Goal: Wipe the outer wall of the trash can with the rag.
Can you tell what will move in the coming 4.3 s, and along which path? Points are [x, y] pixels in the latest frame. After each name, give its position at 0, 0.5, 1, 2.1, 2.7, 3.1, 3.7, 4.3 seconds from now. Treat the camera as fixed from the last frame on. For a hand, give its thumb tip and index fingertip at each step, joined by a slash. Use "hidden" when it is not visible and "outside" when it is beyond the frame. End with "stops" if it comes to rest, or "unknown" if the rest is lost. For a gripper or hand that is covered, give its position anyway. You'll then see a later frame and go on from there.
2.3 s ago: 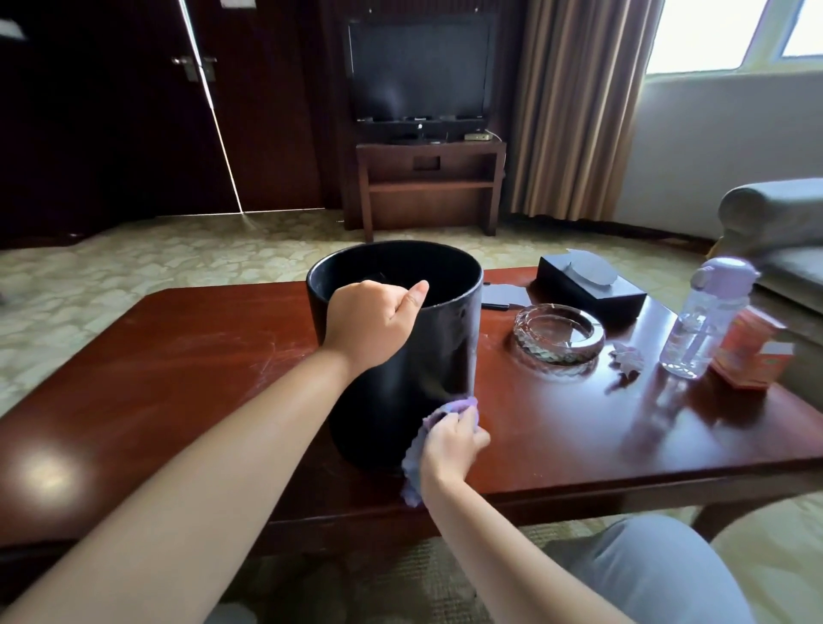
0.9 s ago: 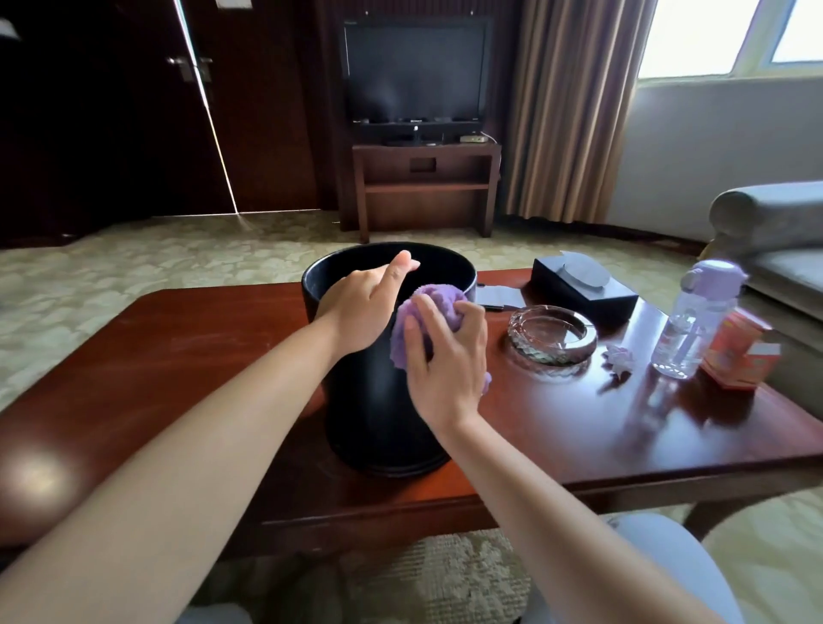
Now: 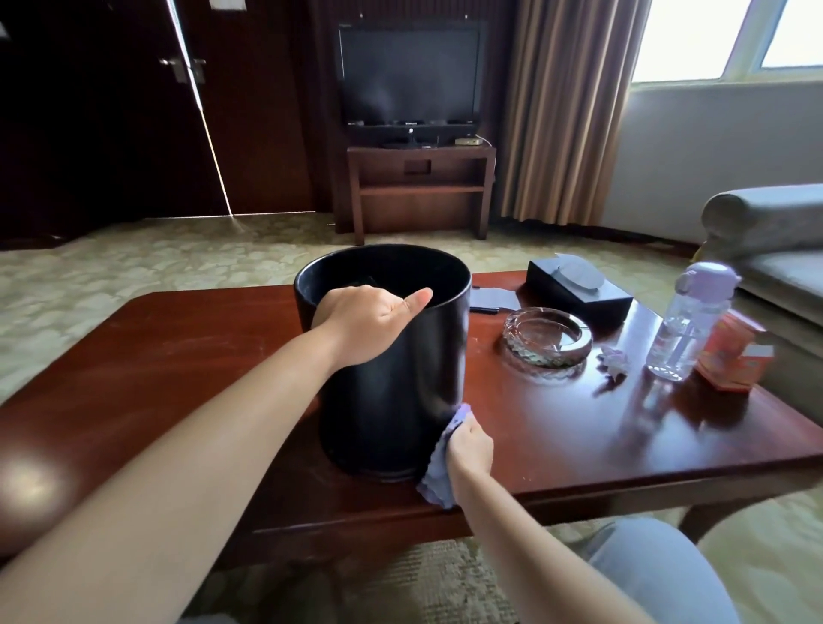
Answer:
purple and gray rag: [441, 458] [447, 437] [448, 460] [402, 480] [442, 321] [451, 376] [422, 370] [443, 308]
left hand: [426, 286]/[376, 331] [469, 281]/[452, 296] [411, 278]/[369, 318] [403, 278]/[387, 322] [401, 282]/[382, 322] [400, 282]/[384, 322] [396, 280]/[379, 322] [391, 277]/[381, 318]
right hand: [465, 405]/[448, 422] [473, 388]/[457, 393] [468, 422]/[461, 426] [440, 449]/[438, 446] [466, 295]/[468, 275] [466, 370]/[468, 356] [451, 353]/[468, 337] [469, 281]/[472, 266]

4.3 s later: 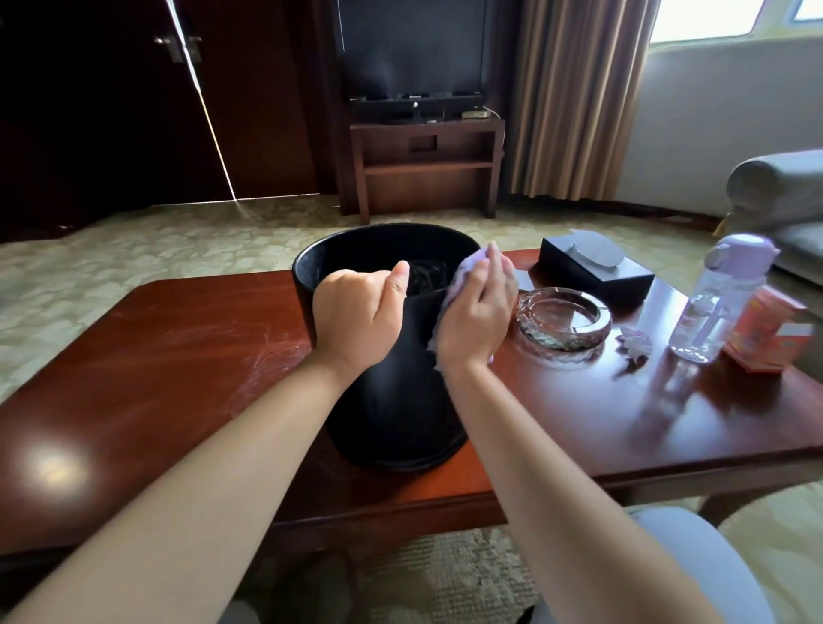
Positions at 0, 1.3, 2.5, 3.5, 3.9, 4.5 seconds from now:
black round trash can: [395, 355] [386, 340] [407, 359] [396, 363] [405, 360] [404, 358]
purple and gray rag: [454, 291] [430, 433] [464, 291] [471, 312] [470, 311] [468, 301]
left hand: [396, 258]/[387, 304] [492, 267]/[456, 287] [423, 266]/[407, 313] [393, 255]/[393, 215] [409, 266]/[412, 266] [432, 272]/[403, 316]
right hand: [482, 261]/[484, 245] [480, 401]/[470, 397] [480, 244]/[476, 231] [415, 304]/[405, 296] [492, 267]/[478, 248] [487, 258]/[475, 243]

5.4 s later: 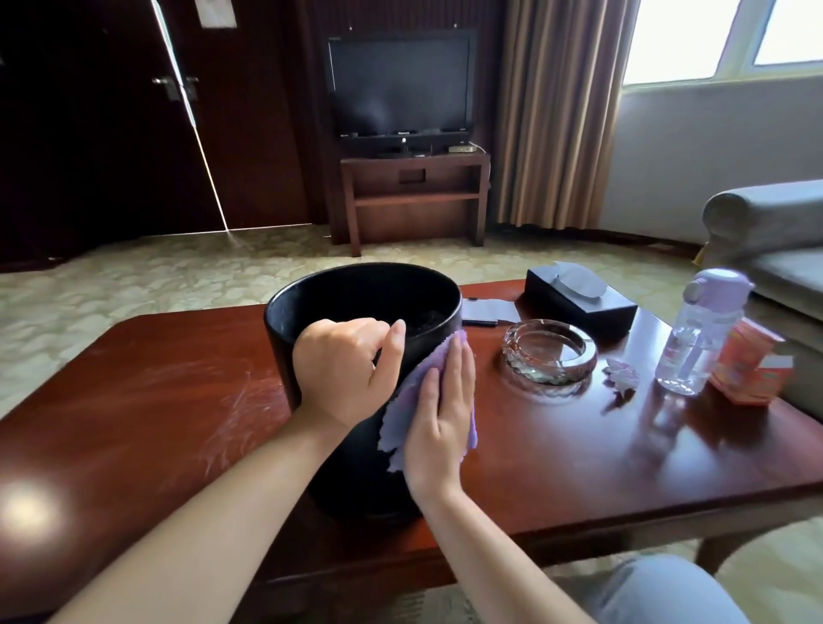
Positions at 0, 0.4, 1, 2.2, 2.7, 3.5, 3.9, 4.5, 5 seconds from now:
black round trash can: [373, 401] [377, 404] [375, 403] [362, 379] [375, 402] [382, 401] [383, 400] [385, 396] [378, 399]
purple and gray rag: [415, 399] [452, 370] [451, 362] [427, 481] [410, 485] [455, 473] [465, 381] [464, 353] [437, 344]
left hand: [391, 313]/[373, 360] [392, 310]/[367, 362] [391, 313]/[366, 362] [473, 304]/[432, 318] [437, 325]/[384, 352] [404, 323]/[359, 364] [401, 323]/[363, 364] stops
right hand: [435, 369]/[457, 335] [459, 316]/[434, 318] [462, 304]/[442, 301] [440, 454]/[450, 442] [436, 454]/[437, 451] [466, 407]/[447, 407] [470, 341]/[463, 333] [466, 282]/[445, 296] [456, 304]/[445, 296]

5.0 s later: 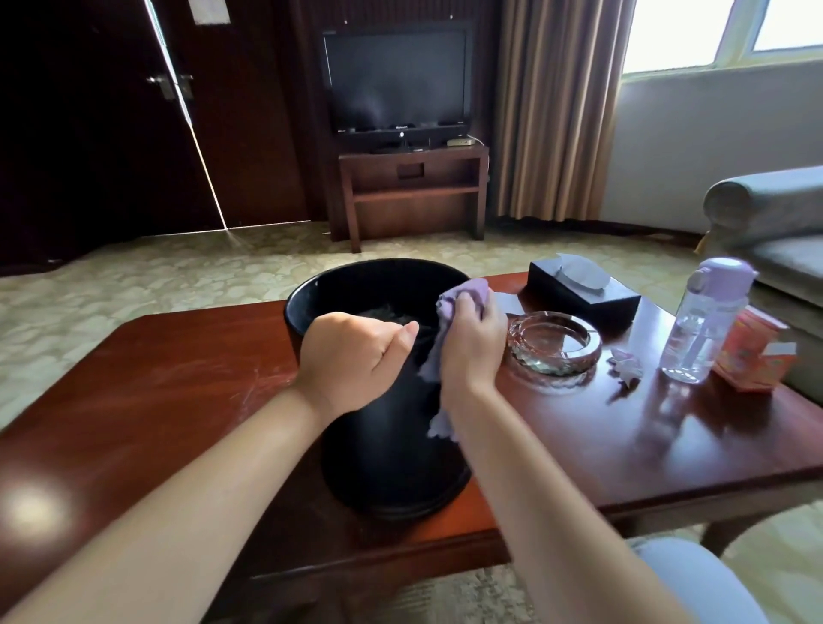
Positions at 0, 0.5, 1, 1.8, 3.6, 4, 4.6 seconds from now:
black round trash can: [392, 392] [390, 395] [393, 387] [382, 380] [382, 399] [373, 399] [373, 384]
purple and gray rag: [446, 337] [439, 344] [452, 456] [443, 461] [399, 488] [390, 478] [452, 452]
left hand: [408, 320]/[378, 359] [407, 321]/[382, 364] [446, 295]/[394, 328] [454, 312]/[415, 335] [413, 316]/[376, 355] [409, 317]/[369, 355] [380, 316]/[344, 358]
right hand: [465, 298]/[453, 290] [468, 301]/[467, 296] [485, 418]/[468, 418] [455, 412]/[444, 419] [429, 460]/[448, 463] [421, 460]/[443, 469] [443, 388]/[429, 395]

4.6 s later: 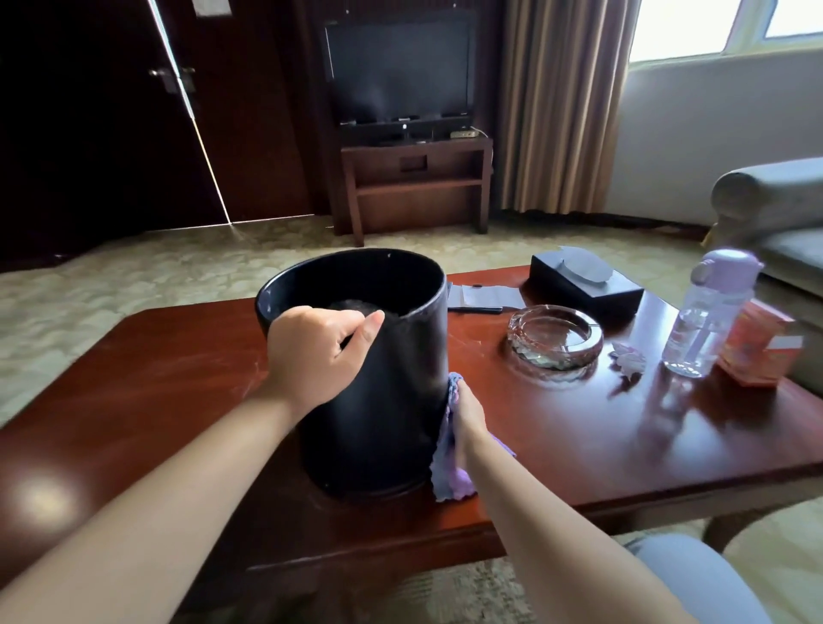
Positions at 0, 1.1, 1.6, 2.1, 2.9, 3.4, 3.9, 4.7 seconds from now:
black round trash can: [366, 377] [364, 375] [359, 369] [374, 380] [360, 381] [354, 382] [350, 378] [356, 391]
purple and gray rag: [449, 445] [451, 333] [419, 464] [434, 462] [430, 465] [394, 388] [429, 430] [422, 475]
left hand: [373, 308]/[337, 351] [374, 297]/[338, 348] [457, 276]/[422, 300] [378, 296]/[348, 340] [380, 298]/[347, 340] [373, 294]/[346, 338] [360, 297]/[327, 344] [389, 299]/[366, 341]
right hand: [441, 381]/[427, 388] [448, 308]/[425, 323] [449, 421]/[430, 425] [455, 411]/[431, 434] [434, 407]/[423, 418] [409, 375]/[431, 351] [434, 372]/[416, 401] [457, 416]/[421, 432]

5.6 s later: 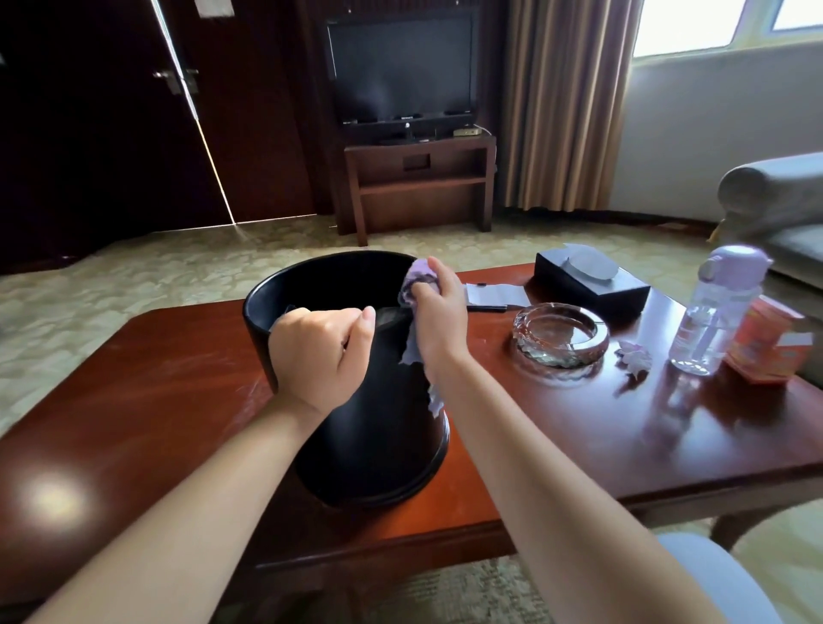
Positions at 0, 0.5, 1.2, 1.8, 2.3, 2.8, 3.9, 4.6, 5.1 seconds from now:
black round trash can: [363, 386] [360, 387] [337, 383] [347, 386] [350, 383] [349, 384] [300, 381] [280, 356] [270, 348]
purple and gray rag: [417, 315] [434, 375] [406, 468] [412, 487] [457, 439] [446, 473] [403, 338] [429, 369] [427, 373]
left hand: [362, 301]/[348, 346] [368, 303]/[344, 347] [408, 296]/[380, 339] [351, 304]/[320, 355] [344, 311]/[316, 358] [345, 315]/[317, 359] [331, 326]/[283, 339] [308, 329]/[264, 320] [294, 320]/[252, 314]
right hand: [417, 288]/[415, 266] [441, 319]/[428, 328] [427, 446]/[413, 442] [438, 451]/[424, 503] [449, 407]/[433, 434] [437, 423]/[429, 427] [419, 297]/[410, 294] [425, 356]/[439, 364] [416, 350]/[426, 347]

